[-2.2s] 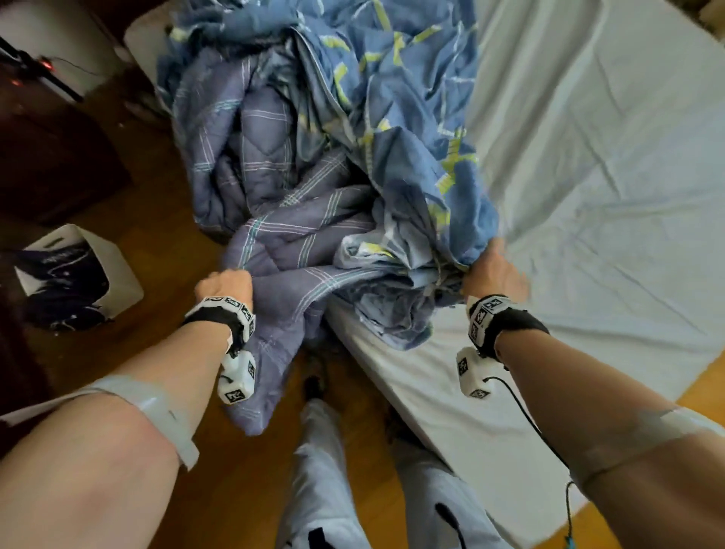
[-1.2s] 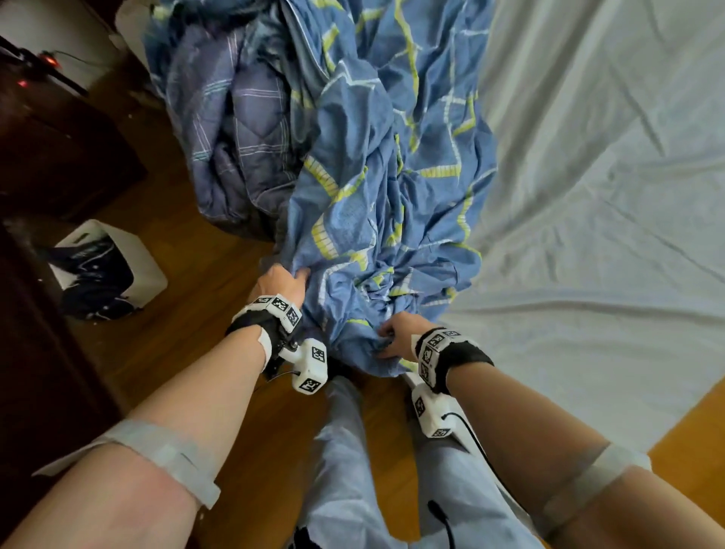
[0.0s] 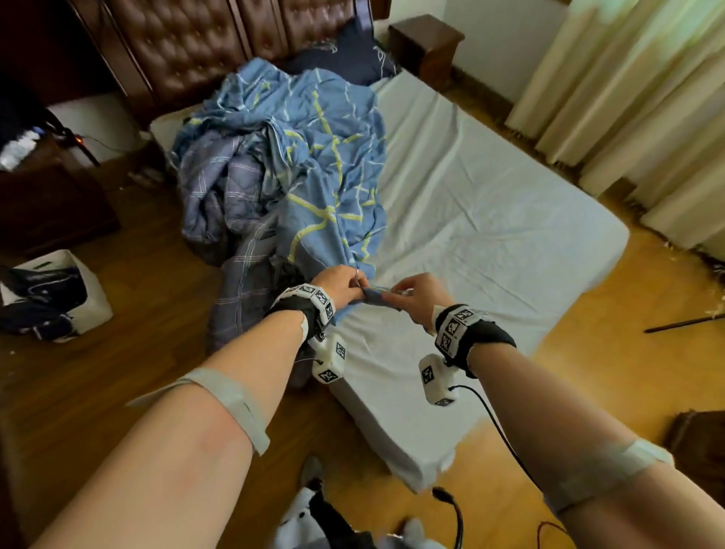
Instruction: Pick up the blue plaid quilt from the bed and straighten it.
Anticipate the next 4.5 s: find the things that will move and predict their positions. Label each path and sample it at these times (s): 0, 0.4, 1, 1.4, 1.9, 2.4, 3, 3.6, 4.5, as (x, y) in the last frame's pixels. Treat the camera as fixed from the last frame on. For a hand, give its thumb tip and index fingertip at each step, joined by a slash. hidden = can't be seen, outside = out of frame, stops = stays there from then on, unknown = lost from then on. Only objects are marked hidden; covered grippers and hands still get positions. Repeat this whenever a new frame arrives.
blue duvet cover with yellow and white lines: (321, 170) (420, 206) (334, 199) (334, 199) (334, 199) (334, 199) (344, 213) (349, 220) (360, 240)
purple-blue plaid quilt: (236, 221) (236, 221) (236, 221) (236, 221) (236, 221) (236, 221) (236, 221) (285, 233) (287, 250)
left hand: (367, 295)/(368, 290) (466, 318)/(472, 320) (458, 355)/(450, 346) (319, 318)/(317, 312) (266, 273)/(270, 273) (296, 269)/(301, 273) (343, 263)/(343, 266) (323, 271)/(330, 263) (323, 290)/(319, 282)
right hand: (381, 289)/(394, 301) (509, 334)/(525, 335) (518, 351)/(513, 333) (392, 319)/(392, 317) (341, 283)/(351, 287) (331, 272)/(333, 263) (360, 262)/(366, 262) (369, 261)/(371, 257) (366, 286)/(389, 263)

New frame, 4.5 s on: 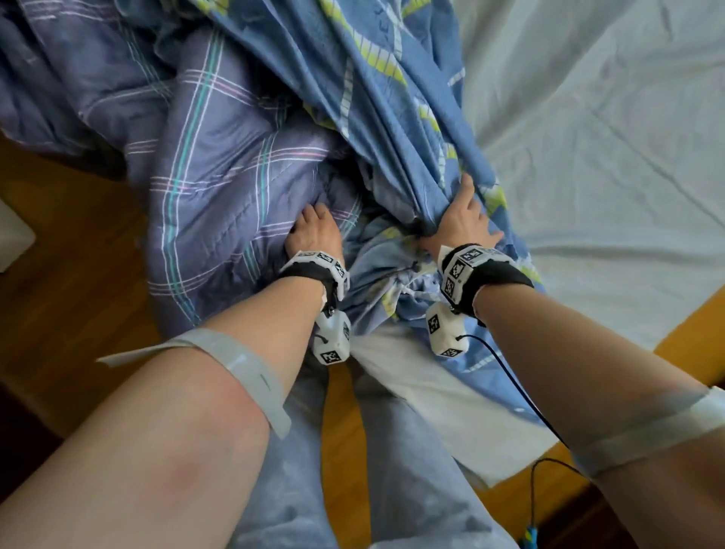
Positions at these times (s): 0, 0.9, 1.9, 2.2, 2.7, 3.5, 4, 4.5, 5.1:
blue duvet cover with yellow and white lines: (397, 108) (293, 48) outside outside (265, 12) (273, 32) (286, 43) outside outside
purple-blue plaid quilt: (232, 170) (121, 164) (118, 142) (80, 132) (92, 135) (109, 159) (117, 163) (120, 149) (84, 159)
left hand: (328, 252)/(317, 233) (215, 275)/(136, 216) (83, 236)/(75, 209) (185, 182)/(126, 115) (189, 164)/(187, 161) (232, 201)/(211, 163) (238, 194)/(217, 170) (231, 155)/(223, 138) (187, 164)/(157, 140)
right hand: (416, 240)/(469, 179) (285, 198)/(353, 125) (357, 79)/(383, 59) (287, 115)/(341, 67) (245, 148)/(295, 78) (229, 118)/(295, 107) (295, 113)/(309, 98) (334, 30)/(349, 7) (304, 31)/(325, 9)

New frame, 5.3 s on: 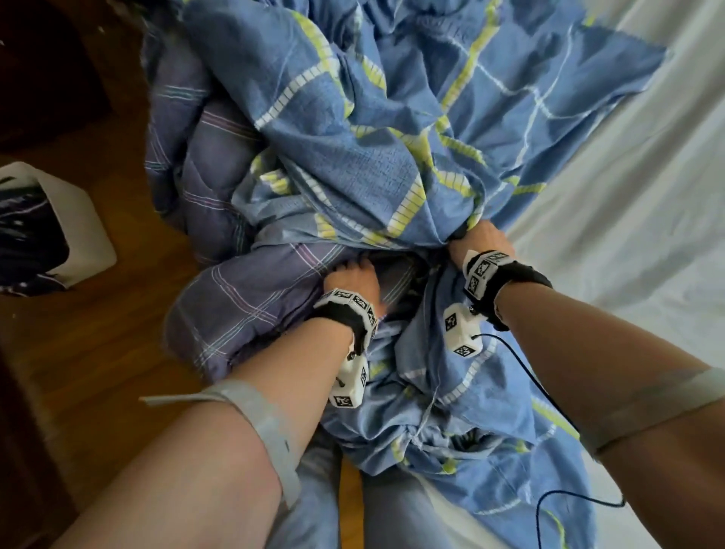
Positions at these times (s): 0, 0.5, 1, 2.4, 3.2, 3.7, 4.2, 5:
blue duvet cover with yellow and white lines: (419, 170) (411, 174) (407, 173) (379, 121) (382, 53) (373, 65) (370, 87) (356, 104)
purple-blue plaid quilt: (249, 272) (226, 263) (243, 277) (293, 288) (282, 236) (294, 271) (322, 306) (281, 295)
left hand: (383, 307)/(360, 265) (259, 285)/(260, 287) (376, 280)/(365, 249) (270, 169)/(243, 176) (333, 206)/(291, 182) (250, 242)/(240, 237) (286, 189)/(258, 177) (260, 109)/(263, 137)
right hand: (455, 239)/(466, 235) (469, 227)/(474, 226) (420, 241)/(469, 201) (331, 179)/(338, 148) (342, 167)/(382, 96) (366, 118)/(371, 119) (303, 183)/(341, 88) (298, 233)/(283, 208)

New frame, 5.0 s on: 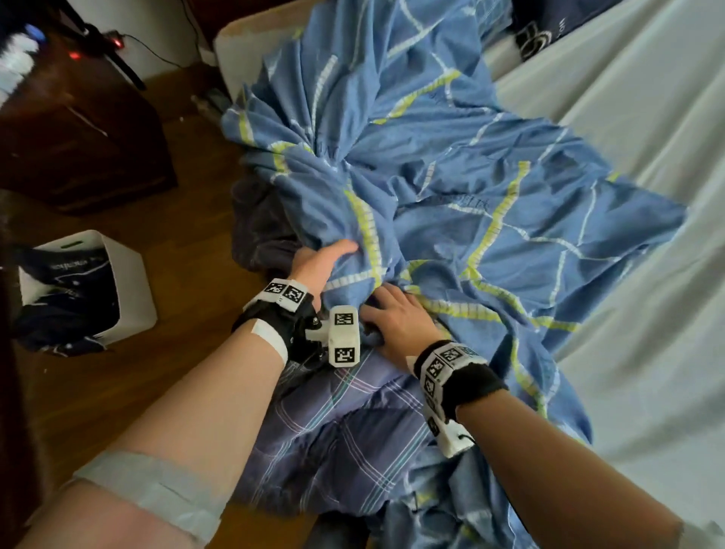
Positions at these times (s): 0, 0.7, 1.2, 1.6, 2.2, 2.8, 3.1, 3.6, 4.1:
left hand: (355, 237)/(348, 254) (368, 332)/(361, 303) outside unknown
right hand: (371, 344)/(359, 319) (478, 371)/(483, 295) outside/(357, 484) unknown

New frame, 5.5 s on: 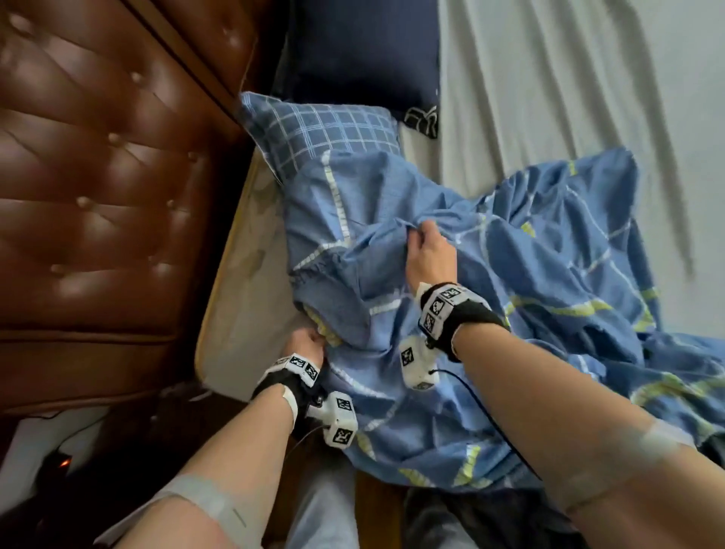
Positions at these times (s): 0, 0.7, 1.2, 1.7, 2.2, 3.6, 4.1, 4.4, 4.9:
blue duvet cover with yellow and white lines: (487, 294) (497, 312) (540, 341) (532, 328) (502, 321) (444, 295) (481, 321) (476, 317) (478, 305)
purple-blue plaid quilt: (521, 515) (521, 515) (521, 515) (521, 515) (542, 473) (518, 468) (537, 477) (535, 485) (535, 476)
left hand: (323, 342)/(325, 349) (402, 363)/(401, 350) (505, 500)/(499, 415) (454, 366)/(453, 357) (434, 429)/(439, 406) (362, 357)/(386, 333) (392, 387)/(396, 349) (386, 375)/(408, 345) (413, 352)/(415, 310)
right hand: (415, 227)/(415, 237) (495, 378)/(500, 369) (537, 468)/(511, 464) (515, 396)/(508, 387) (460, 463)/(482, 442) (425, 400)/(439, 394) (482, 473)/(494, 454) (426, 413)/(468, 417) (461, 431)/(465, 427)

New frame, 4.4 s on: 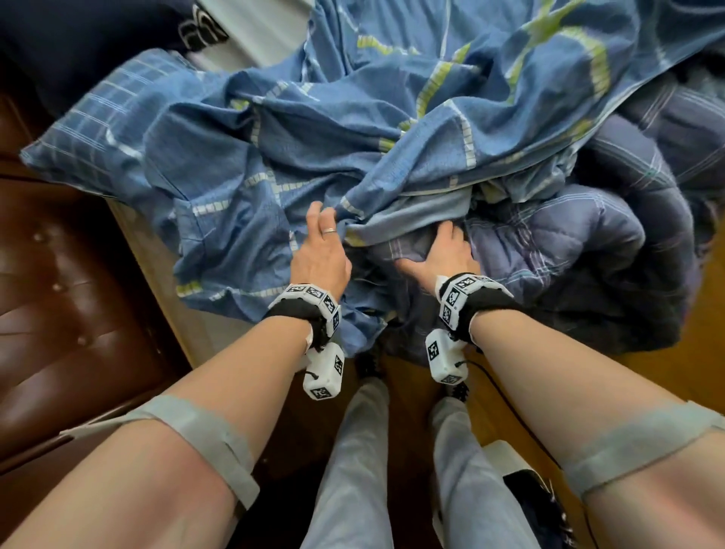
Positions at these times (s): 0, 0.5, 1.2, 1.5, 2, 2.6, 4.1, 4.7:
blue duvet cover with yellow and white lines: (374, 141) (377, 132) (436, 117) (413, 105) (396, 85) (415, 81) (408, 52) (426, 76)
purple-blue plaid quilt: (578, 243) (566, 225) (635, 214) (614, 207) (583, 179) (609, 188) (578, 145) (625, 108)
left hand: (334, 259)/(327, 218) (349, 224)/(324, 189) (452, 225)/(434, 143) (387, 142)/(384, 132) (408, 171)/(439, 106) (423, 146)/(461, 73) (432, 88)/(433, 12) (428, 91)/(415, 53)
right hand: (395, 259)/(442, 232) (446, 249)/(451, 244) (494, 267)/(495, 260) (472, 247)/(488, 237) (407, 209)/(422, 201) (478, 249)/(504, 232) (457, 209)/(478, 204) (521, 174)/(526, 184)

